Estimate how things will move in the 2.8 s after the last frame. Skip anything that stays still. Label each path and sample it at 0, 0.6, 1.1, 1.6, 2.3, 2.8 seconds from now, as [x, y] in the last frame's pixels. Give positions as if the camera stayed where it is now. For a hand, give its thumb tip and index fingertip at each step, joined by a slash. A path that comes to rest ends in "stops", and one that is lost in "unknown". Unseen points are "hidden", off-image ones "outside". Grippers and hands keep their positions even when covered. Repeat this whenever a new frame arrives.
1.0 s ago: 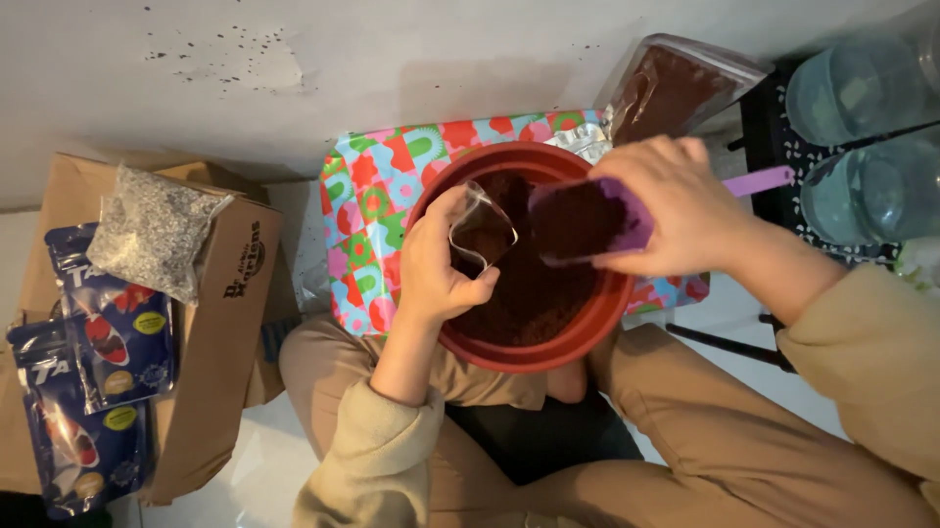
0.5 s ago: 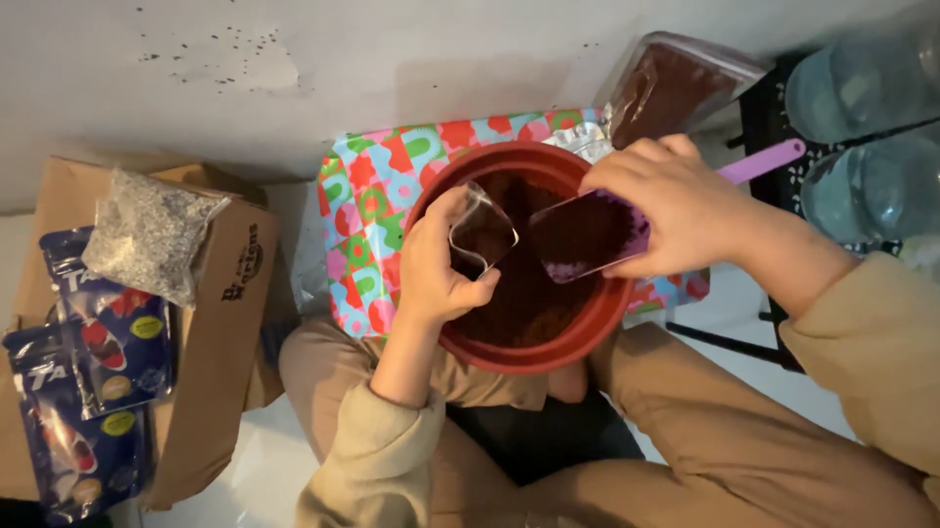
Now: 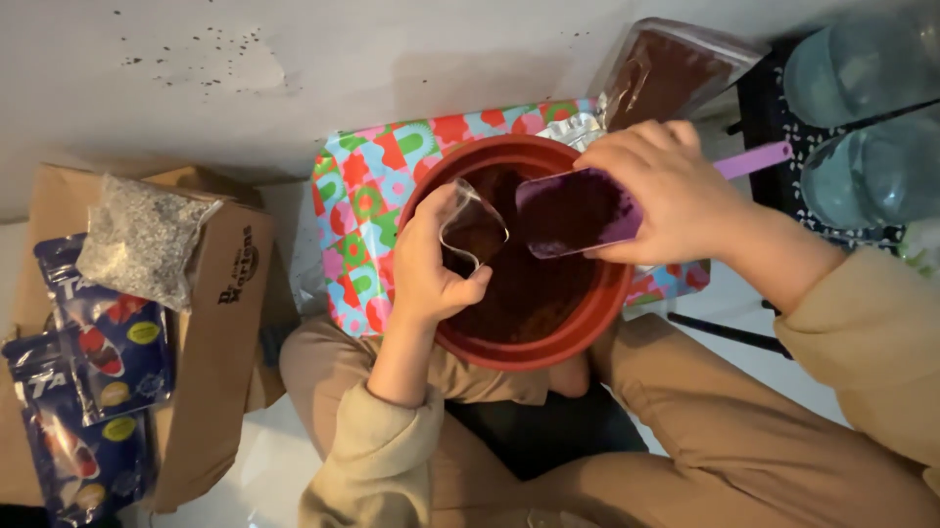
purple plastic scoop: [605, 205] [613, 230] [610, 222] [605, 196] stops
left hand: [494, 275]/[453, 185] [510, 291]/[463, 172] [511, 285]/[463, 168] [511, 286]/[467, 167] [500, 290]/[459, 172] [492, 271]/[461, 179]
right hand: [593, 262]/[579, 164] [606, 287]/[574, 197] [603, 277]/[568, 188] [595, 251]/[582, 157] [596, 255]/[571, 163] [581, 255]/[573, 170]

